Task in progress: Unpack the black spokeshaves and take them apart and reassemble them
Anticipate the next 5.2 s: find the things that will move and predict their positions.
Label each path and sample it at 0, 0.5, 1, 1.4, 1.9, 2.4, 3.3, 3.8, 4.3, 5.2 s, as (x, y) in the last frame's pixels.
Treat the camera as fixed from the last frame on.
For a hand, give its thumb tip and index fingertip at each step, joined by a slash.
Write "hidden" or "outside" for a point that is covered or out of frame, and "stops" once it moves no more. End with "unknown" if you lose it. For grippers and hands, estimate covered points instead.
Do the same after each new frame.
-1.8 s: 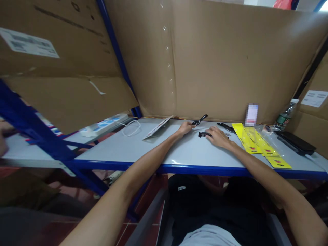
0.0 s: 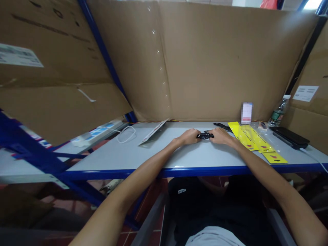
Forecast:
black spokeshave: (205, 136) (208, 137) (210, 142) stops
steel spokeshave blade: hidden hidden hidden hidden (216, 130) (208, 136) (210, 140) stops
left hand: (199, 139)/(198, 140) (199, 140)/(199, 140) (201, 143)/(204, 142) (206, 145)/(204, 141) stops
right hand: (212, 138)/(210, 137) (221, 127)/(220, 128) (217, 136)/(215, 131) (218, 135)/(218, 127) (216, 130)/(215, 126) (209, 133)/(207, 132) (215, 125)/(213, 127) (213, 133)/(210, 132) (215, 140)/(216, 139) (209, 129)/(211, 128)

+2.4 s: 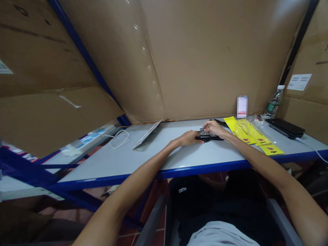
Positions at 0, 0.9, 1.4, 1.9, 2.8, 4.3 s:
right hand: (205, 131)/(203, 129) (210, 122)/(209, 124) (210, 130)/(206, 129) (212, 136)/(213, 135) (204, 127)/(207, 124) (205, 135)/(201, 133)

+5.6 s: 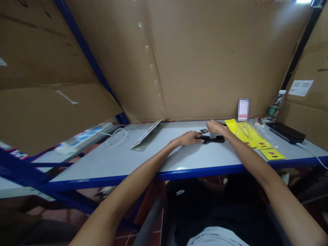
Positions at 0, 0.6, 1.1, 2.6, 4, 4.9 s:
black spokeshave: (207, 139) (203, 137) (203, 137) (199, 137) (201, 138) (212, 150)
left hand: (203, 141)/(196, 143) (203, 139)/(195, 142) (201, 143)/(198, 137) (203, 142)/(200, 139) (205, 142)/(203, 139) (215, 153)/(214, 152)
right hand: (211, 131)/(208, 131) (202, 139)/(204, 137) (204, 139)/(204, 137) (205, 138)/(202, 140) (207, 139)/(204, 140) (217, 149)/(213, 151)

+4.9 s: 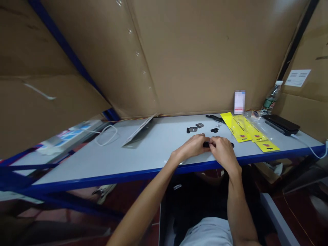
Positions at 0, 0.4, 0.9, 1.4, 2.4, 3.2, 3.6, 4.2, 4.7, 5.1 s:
black spokeshave: (208, 144) (206, 147) (196, 152) stops
left hand: (210, 147)/(210, 146) (207, 153)/(208, 144) (194, 155)/(197, 146) (199, 156)/(198, 146) (200, 155)/(198, 148) stops
right hand: (213, 143)/(208, 145) (212, 147)/(206, 146) (200, 151)/(194, 151) (202, 149)/(194, 147) (200, 151)/(198, 153) (201, 144)/(198, 146) (201, 145)/(198, 148) (201, 147)/(196, 150) (203, 143)/(198, 146) (201, 145)/(197, 148)

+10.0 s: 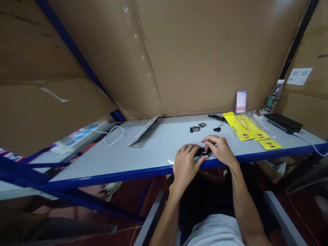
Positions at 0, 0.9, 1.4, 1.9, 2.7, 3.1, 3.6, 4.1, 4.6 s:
left hand: (205, 154)/(203, 148) (203, 156)/(202, 148) (203, 155)/(202, 148) (203, 156)/(202, 148) (201, 155)/(199, 145) (198, 154)/(199, 151) (197, 152)/(198, 147) (196, 151)/(196, 151) (196, 152)/(195, 152)
right hand: (207, 141)/(201, 145) (206, 142)/(202, 144) (207, 141)/(203, 144) (207, 142)/(203, 144) (219, 149)/(217, 148) (220, 148)/(217, 147) (230, 140)/(228, 138) (244, 134)/(243, 129) (236, 138)/(239, 134)

